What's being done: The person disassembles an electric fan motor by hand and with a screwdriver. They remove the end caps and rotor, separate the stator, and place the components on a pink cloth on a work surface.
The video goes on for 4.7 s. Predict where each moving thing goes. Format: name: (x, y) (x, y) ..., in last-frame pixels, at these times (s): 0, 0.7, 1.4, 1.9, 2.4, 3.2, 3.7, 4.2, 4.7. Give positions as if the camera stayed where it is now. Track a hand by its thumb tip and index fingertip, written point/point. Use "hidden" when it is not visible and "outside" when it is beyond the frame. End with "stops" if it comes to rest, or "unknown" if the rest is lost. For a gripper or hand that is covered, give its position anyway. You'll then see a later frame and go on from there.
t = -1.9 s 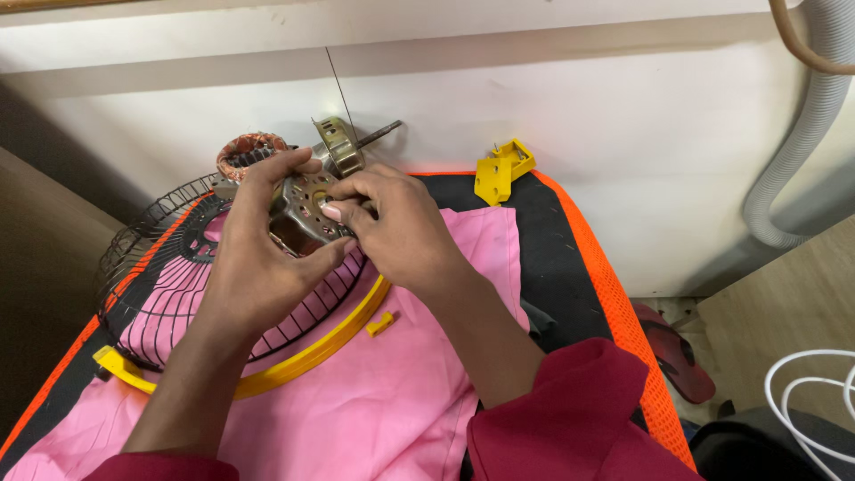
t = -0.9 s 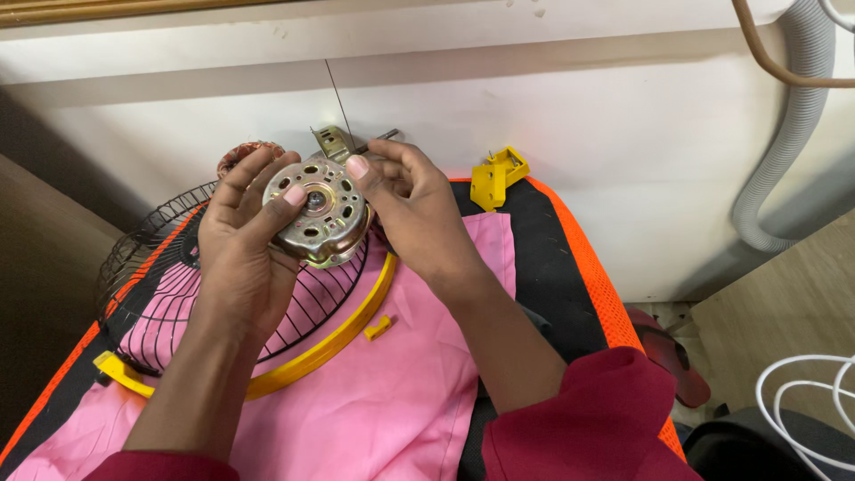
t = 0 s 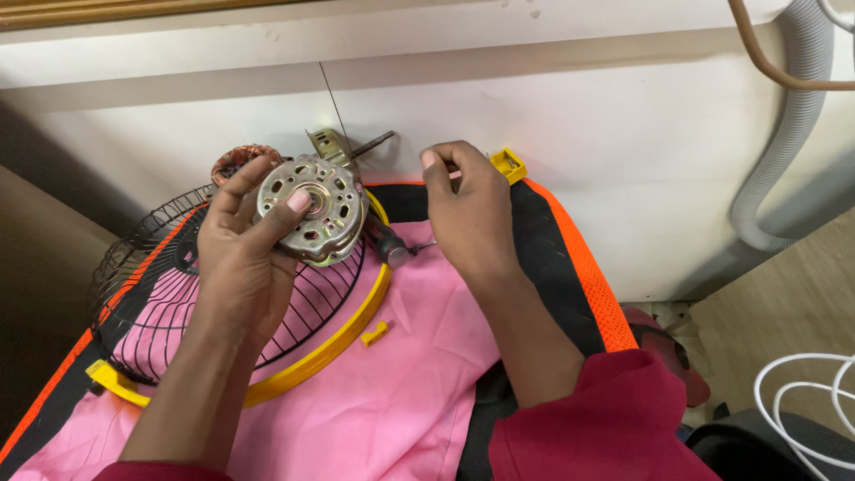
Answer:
perforated metal motor end cap: (311, 210) (311, 208) (329, 213) (325, 213) (322, 208) (313, 204) (316, 205) (294, 199) (310, 201)
left hand: (298, 197)/(269, 158) (313, 198)/(294, 164) (313, 197)/(291, 166) (323, 205)/(303, 166) (324, 207)/(301, 162) (318, 205)/(287, 155) (304, 201)/(281, 156) (253, 186)/(260, 148) (256, 198)/(267, 151)
right hand: (427, 155)/(427, 156) (336, 219)/(344, 207) (366, 177)/(366, 154) (370, 185)/(367, 168) (368, 189)/(370, 175) (353, 189)/(358, 173) (363, 177)/(368, 162) (370, 180)/(373, 156) (354, 187)/(364, 187)

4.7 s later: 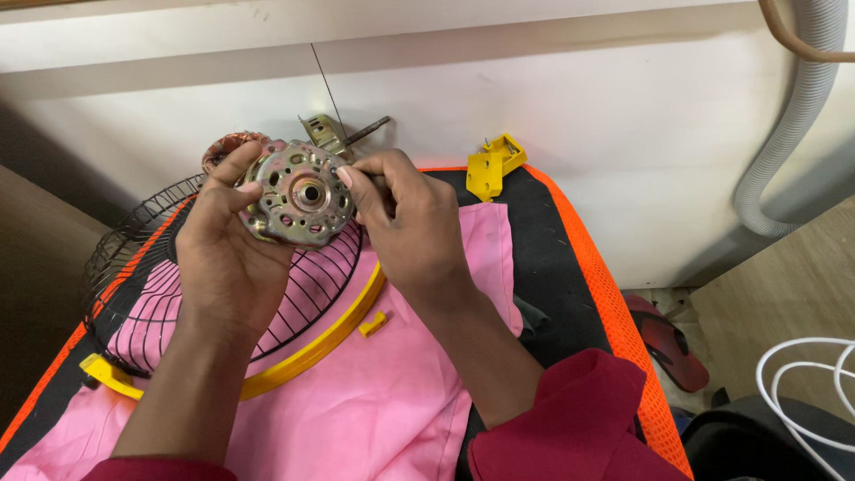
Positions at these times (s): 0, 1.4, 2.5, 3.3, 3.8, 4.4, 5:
black bolt: (345, 170) (342, 180) (366, 177) (351, 185) (351, 183) (352, 179) (339, 179)
left hand: (246, 190)/(257, 142) (260, 175)/(231, 142) (295, 192)/(263, 145) (298, 190)/(264, 141) (307, 192)/(274, 147) (303, 188)/(279, 154) (320, 198)/(287, 159)
right hand: (346, 179)/(356, 179) (339, 187)/(343, 169) (349, 179)/(370, 187) (360, 191)/(364, 185) (350, 178)/(381, 209) (348, 186)/(355, 165) (342, 186)/(351, 175)

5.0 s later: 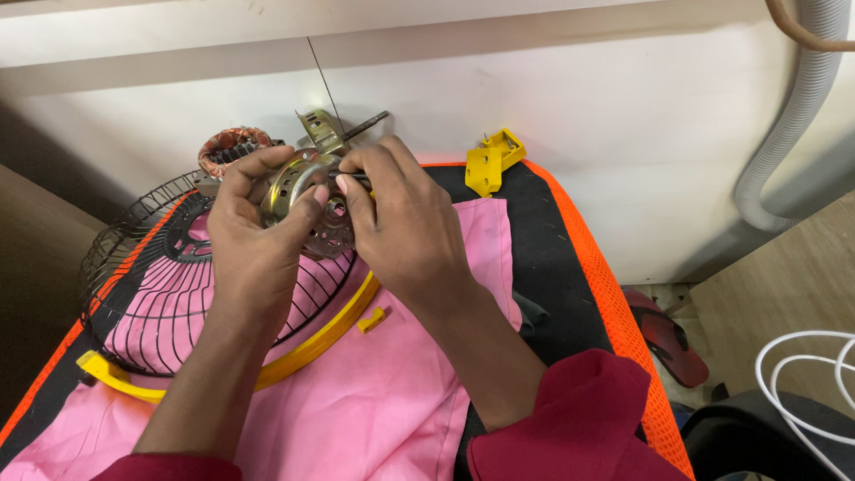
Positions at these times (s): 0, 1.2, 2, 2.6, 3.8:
perforated metal motor end cap: (310, 200) (312, 194) (292, 173) (304, 179) (311, 181)
black bolt: (339, 172) (360, 171) (323, 180) hidden (345, 184)
left hand: (320, 193)/(286, 153) (327, 193)/(288, 149) (314, 197)/(256, 124) (325, 208)/(282, 135) (336, 208)/(293, 139)
right hand: (342, 180)/(352, 169) (339, 175)/(350, 173) (331, 176)/(334, 159) (325, 183)/(341, 186) (339, 188)/(344, 170)

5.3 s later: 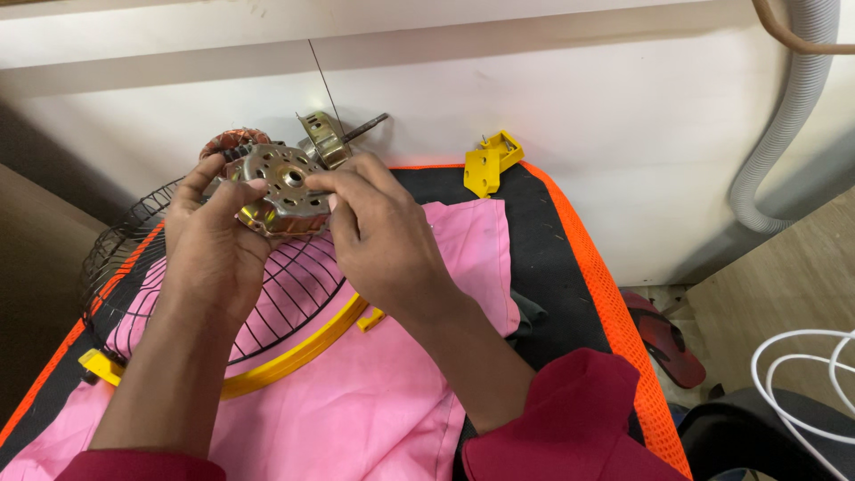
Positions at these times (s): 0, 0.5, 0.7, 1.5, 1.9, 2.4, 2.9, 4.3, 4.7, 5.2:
black bolt: hidden (308, 210) (315, 209) (339, 203) (342, 203) (337, 203) hidden hidden hidden (441, 230)
thin dark bolt: hidden hidden hidden hidden hidden hidden hidden hidden (402, 191) (322, 189)
left hand: (250, 185)/(221, 154) (273, 199)/(243, 153) (285, 201)/(256, 152) (252, 201)/(227, 159) (254, 203)/(227, 155) (253, 206)/(227, 157) (254, 209)/(233, 155) (237, 198)/(221, 151) (240, 200)/(220, 156) (238, 195)/(227, 154)
right hand: (330, 200)/(315, 180) (332, 213)/(323, 200) (316, 201)/(338, 204) (337, 209)/(342, 193) (329, 210)/(341, 205) (328, 216)/(332, 199) (320, 216)/(329, 209) (411, 247)/(406, 227) (410, 197)/(412, 185) (319, 200)/(323, 175)

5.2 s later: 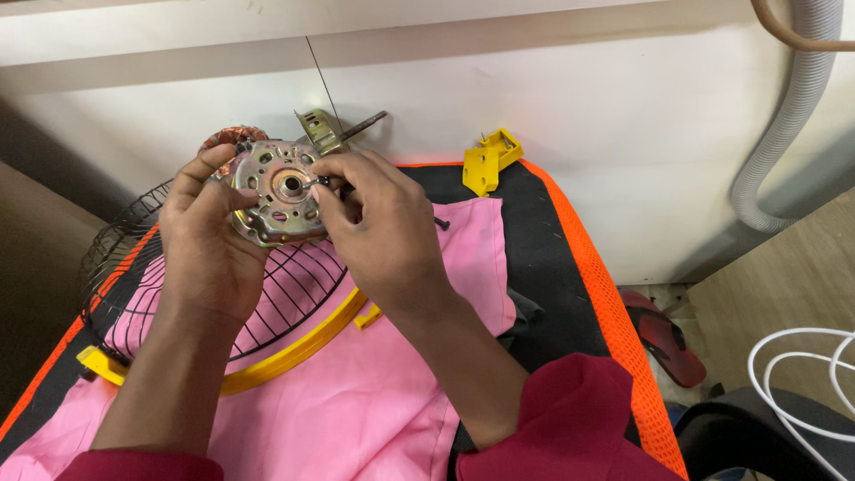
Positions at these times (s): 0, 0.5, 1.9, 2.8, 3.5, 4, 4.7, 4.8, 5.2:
perforated metal motor end cap: (282, 192) (291, 198) (305, 200) (281, 182) (252, 182) (290, 189) (286, 192) (285, 192) (298, 196)
thin dark bolt: (321, 182) (343, 186) hidden (321, 202) (322, 172) (312, 183) (300, 188) (301, 190) (262, 187)
left hand: (236, 188)/(225, 147) (253, 196)/(238, 150) (298, 200)/(277, 152) (245, 169)/(228, 140) (188, 177)/(222, 133) (257, 174)/(238, 142) (244, 177)/(238, 148) (245, 175)/(243, 145) (258, 178)/(268, 150)
right hand: (318, 193)/(322, 168) (339, 196)/(346, 179) (328, 174)/(338, 167) (317, 212)/(321, 199) (325, 180)/(326, 166) (318, 192)/(323, 171) (300, 205)/(310, 181) (302, 204)/(308, 180) (313, 208)/(303, 182)

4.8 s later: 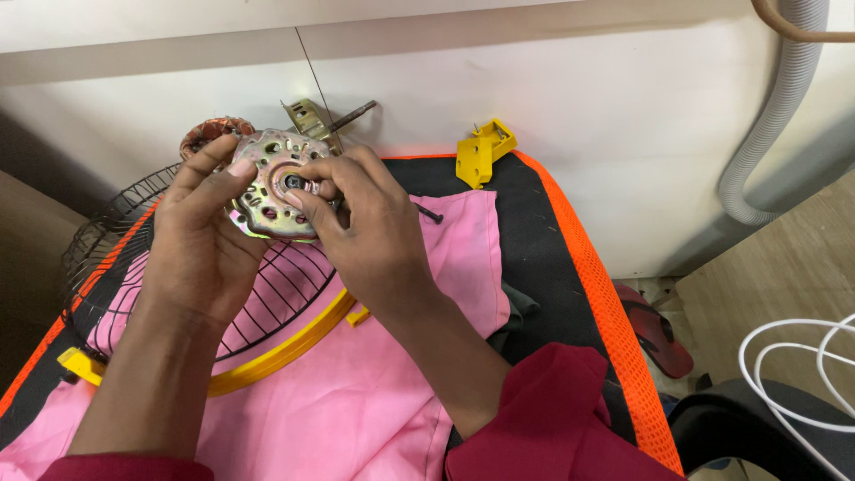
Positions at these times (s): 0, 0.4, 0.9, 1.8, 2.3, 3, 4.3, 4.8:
perforated metal motor end cap: (278, 184) (291, 188) (240, 177) (292, 191) (294, 195) (311, 220) (319, 236) (319, 237)
thin dark bolt: (294, 182) (254, 178) (207, 175) hidden hidden hidden hidden hidden
left hand: (237, 166)/(234, 136) (250, 169)/(260, 141) (181, 161)/(219, 128) (270, 168)/(267, 147) (282, 169)/(277, 151) (306, 173)/(285, 162) (303, 191)/(292, 181) (303, 194)/(295, 185)
right hand: (295, 196)/(301, 172) (306, 201)/(297, 173) (324, 176)/(333, 151) (304, 198)/(303, 179) (316, 210)/(306, 180) (363, 169)/(347, 151) (310, 143)/(352, 145) (311, 155)/(346, 150)

